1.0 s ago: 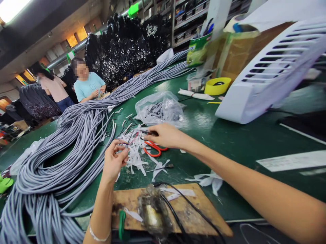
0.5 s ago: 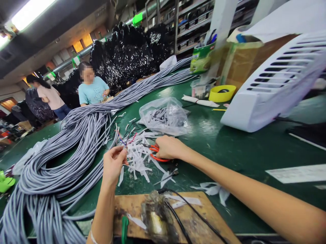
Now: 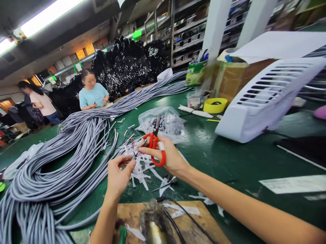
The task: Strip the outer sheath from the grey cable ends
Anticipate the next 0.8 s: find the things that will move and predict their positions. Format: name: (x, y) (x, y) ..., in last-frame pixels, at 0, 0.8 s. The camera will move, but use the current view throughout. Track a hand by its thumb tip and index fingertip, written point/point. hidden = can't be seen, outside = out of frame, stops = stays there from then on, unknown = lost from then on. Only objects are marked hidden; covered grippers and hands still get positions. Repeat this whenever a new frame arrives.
grey cable: (133, 161) (124, 159)
red-handled scissors: (154, 141) (149, 159)
left hand: (138, 161)/(135, 160) (125, 154)/(128, 162)
right hand: (139, 148)/(145, 144) (139, 156)/(147, 157)

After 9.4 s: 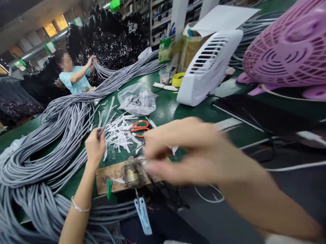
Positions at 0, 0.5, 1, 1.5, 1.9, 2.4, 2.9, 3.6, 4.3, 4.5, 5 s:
grey cable: (101, 131) (119, 131) (117, 131) (118, 131) (115, 131) (117, 131) (116, 131) (117, 131) (118, 133) (110, 131) (116, 132)
small dark blade tool: hidden hidden (124, 113) (135, 112) (129, 133) (131, 132) (131, 132) (132, 131) (130, 136) (130, 136) (131, 133)
left hand: (104, 132)/(102, 130) (120, 132)/(122, 125) (118, 131)/(122, 130) (119, 132)/(121, 129) (115, 130)/(117, 127) (119, 131)/(123, 129) (116, 129)/(120, 130) (120, 132)/(120, 129) (117, 133)/(119, 131) (112, 130)/(116, 132) (115, 132)/(120, 133)
right hand: (140, 177)/(149, 179) (152, 139)/(147, 142) (115, 115)/(119, 121) (125, 114)/(125, 118) (121, 131)/(125, 139) (120, 129)/(126, 139) (122, 131)/(125, 139) (121, 128)/(126, 138) (119, 137)/(121, 144) (120, 135)/(121, 140) (121, 127)/(124, 133)

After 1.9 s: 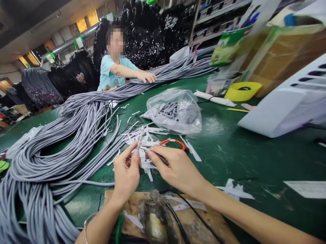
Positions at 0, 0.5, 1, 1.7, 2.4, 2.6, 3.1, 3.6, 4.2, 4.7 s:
grey cable: (138, 149) (141, 150) (139, 149) (142, 151) (143, 153) (132, 146) (140, 151) (126, 148) (137, 153) (139, 154)
small dark blade tool: (160, 158) (164, 158) (164, 159) (166, 159) (165, 169) (165, 168) (165, 161) (161, 174) (163, 161) (163, 165)
left hand: (140, 150)/(140, 142) (145, 153)/(149, 149) (142, 148)/(144, 148) (147, 154)/(147, 149) (140, 152)/(143, 150) (134, 146)/(138, 149) (140, 152)/(145, 154) (130, 143)/(130, 154) (139, 151)/(137, 163) (142, 152)/(141, 163)
right hand: (148, 151)/(152, 164) (148, 150)/(153, 164) (150, 155)/(153, 166) (150, 150)/(154, 165) (149, 167)/(147, 173) (150, 163)/(147, 167) (151, 150)/(151, 155) (143, 169)/(144, 176) (147, 152)/(148, 162) (145, 156)/(146, 164)

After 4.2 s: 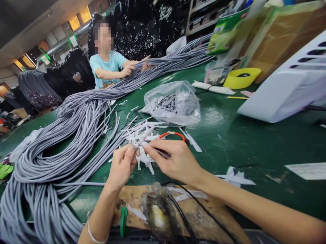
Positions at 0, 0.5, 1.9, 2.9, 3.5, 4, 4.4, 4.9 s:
grey cable: (135, 148) (137, 148) (139, 147) (137, 147) (122, 140) (137, 146) (135, 146) (108, 137)
small dark blade tool: (162, 153) (161, 158) (163, 156) (159, 151) (158, 152) (161, 152) (156, 154) (157, 149)
left hand: (137, 145)/(136, 157) (140, 146)/(140, 158) (138, 148)/(143, 147) (138, 146)/(144, 150) (126, 139)/(130, 145) (141, 146)/(142, 146) (137, 147)/(138, 149) (123, 138)/(120, 149)
right hand: (145, 146)/(147, 156) (144, 150)/(145, 158) (145, 147)/(151, 161) (141, 145)/(143, 158) (142, 148)/(143, 157) (143, 146)/(146, 157) (139, 149)/(143, 161) (136, 170)/(139, 176)

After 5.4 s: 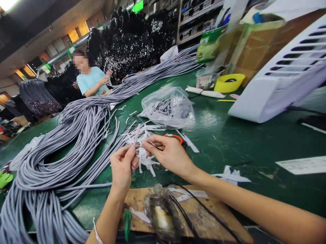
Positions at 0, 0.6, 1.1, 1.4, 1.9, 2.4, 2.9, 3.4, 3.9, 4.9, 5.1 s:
grey cable: (134, 145) (134, 148) (139, 151) (145, 152) (134, 148) (143, 150) (137, 147) (138, 149) (133, 151) (144, 156) (139, 156)
small dark blade tool: (156, 146) (162, 161) (163, 160) (166, 156) (165, 156) (163, 155) (164, 144) (179, 130) (158, 156) hidden hidden
left hand: (138, 146)/(139, 148) (140, 150)/(137, 150) (140, 151)/(141, 151) (142, 154)/(146, 154) (135, 147)/(137, 149) (142, 151)/(144, 154) (138, 146)/(138, 151) (138, 146)/(138, 155) (136, 146)/(135, 158) (137, 166)/(146, 174) (137, 159)/(135, 173)
right hand: (139, 142)/(145, 150) (148, 152)/(148, 163) (150, 151)/(152, 165) (151, 148)/(161, 164) (151, 156)/(147, 159) (149, 146)/(149, 153) (143, 152)/(148, 146) (166, 127)/(164, 133) (143, 149)/(144, 159) (159, 128)/(161, 141) (156, 131)/(158, 132)

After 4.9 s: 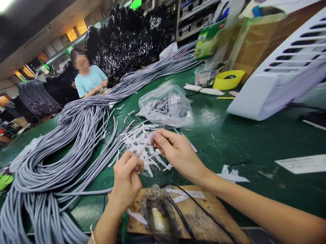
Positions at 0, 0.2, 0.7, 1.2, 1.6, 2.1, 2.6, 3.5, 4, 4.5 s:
grey cable: (139, 158) (134, 158) (134, 157) (135, 159) (135, 160) (142, 159) (139, 155) (135, 160) (135, 159) (135, 164)
small dark blade tool: hidden hidden (150, 146) (170, 121) (171, 126) (186, 119) (155, 157) (154, 158) (156, 159) (155, 161)
left hand: (133, 167)/(141, 176) (132, 161)/(130, 175) (132, 158)/(122, 166) (134, 159)/(123, 168) (134, 159)/(127, 169) (145, 158)/(135, 151) (140, 151)/(145, 156) (111, 142)/(112, 158) (136, 161)/(137, 147) (130, 156)/(134, 155)
right hand: (154, 129)/(156, 142) (151, 132)/(154, 133) (133, 155)/(139, 154) (152, 129)/(154, 131) (153, 125)/(156, 129) (158, 122)/(161, 119) (136, 161)/(143, 168) (138, 159)/(147, 168) (136, 160)/(140, 167) (138, 162)/(141, 169)

